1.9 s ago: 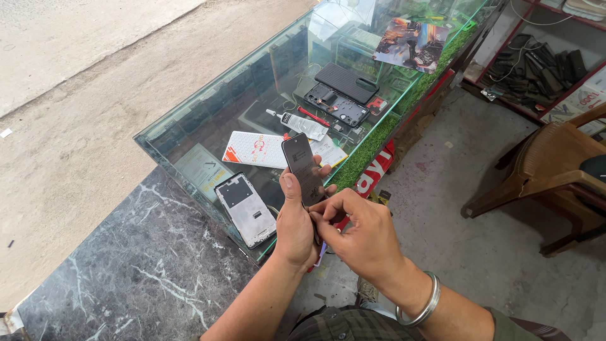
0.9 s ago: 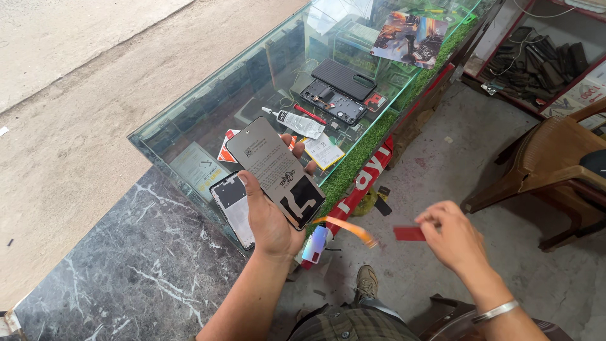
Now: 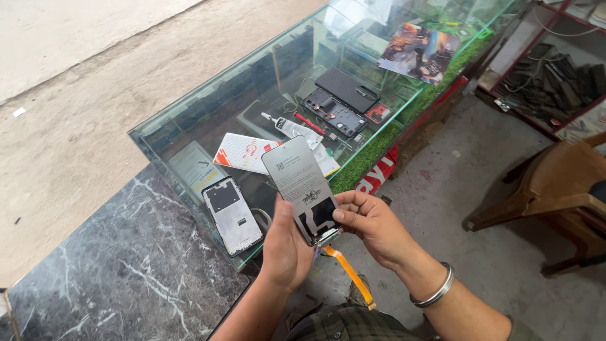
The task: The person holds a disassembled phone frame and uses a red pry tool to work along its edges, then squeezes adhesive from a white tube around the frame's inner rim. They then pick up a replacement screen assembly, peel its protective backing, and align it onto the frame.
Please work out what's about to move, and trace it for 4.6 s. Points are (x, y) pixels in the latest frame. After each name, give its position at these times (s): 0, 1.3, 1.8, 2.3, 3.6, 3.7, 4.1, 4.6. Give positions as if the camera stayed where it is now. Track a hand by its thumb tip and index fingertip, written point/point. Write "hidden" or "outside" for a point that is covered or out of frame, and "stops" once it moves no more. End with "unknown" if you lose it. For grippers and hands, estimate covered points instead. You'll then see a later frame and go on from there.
replacement phone screen with orange flex cable: (302, 189) (274, 169) (269, 168) stops
left hand: (287, 202)/(305, 179) (308, 224)/(293, 165) (301, 224)/(286, 163) stops
right hand: (338, 212)/(329, 202) (320, 226)/(322, 215) (316, 221)/(321, 214) (313, 223)/(318, 217) (313, 225)/(318, 218) (312, 225)/(318, 217) (319, 213)/(332, 194) (313, 224)/(317, 213)

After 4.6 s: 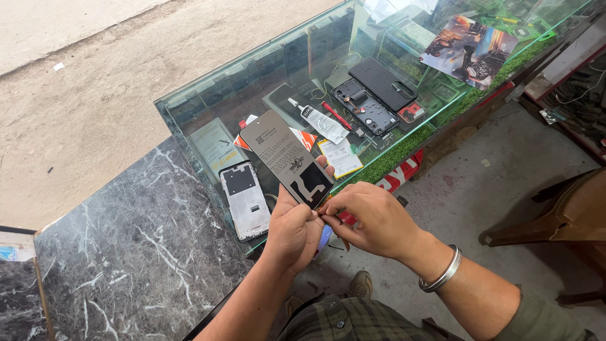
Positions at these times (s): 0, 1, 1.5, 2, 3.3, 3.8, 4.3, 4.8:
left hand: (314, 217)/(304, 156) (316, 213)/(306, 158) (314, 219)/(304, 157) (315, 219)/(307, 157) (314, 218)/(307, 160) (316, 218)/(306, 158) (313, 222)/(302, 158) (288, 187)/(301, 157)
right hand: (325, 221)/(331, 210) (323, 221)/(330, 212) (338, 205)/(358, 188) (328, 223)/(337, 214) (326, 221)/(336, 210) (328, 214)/(345, 202) (411, 208)/(404, 207) (418, 255)/(424, 219)

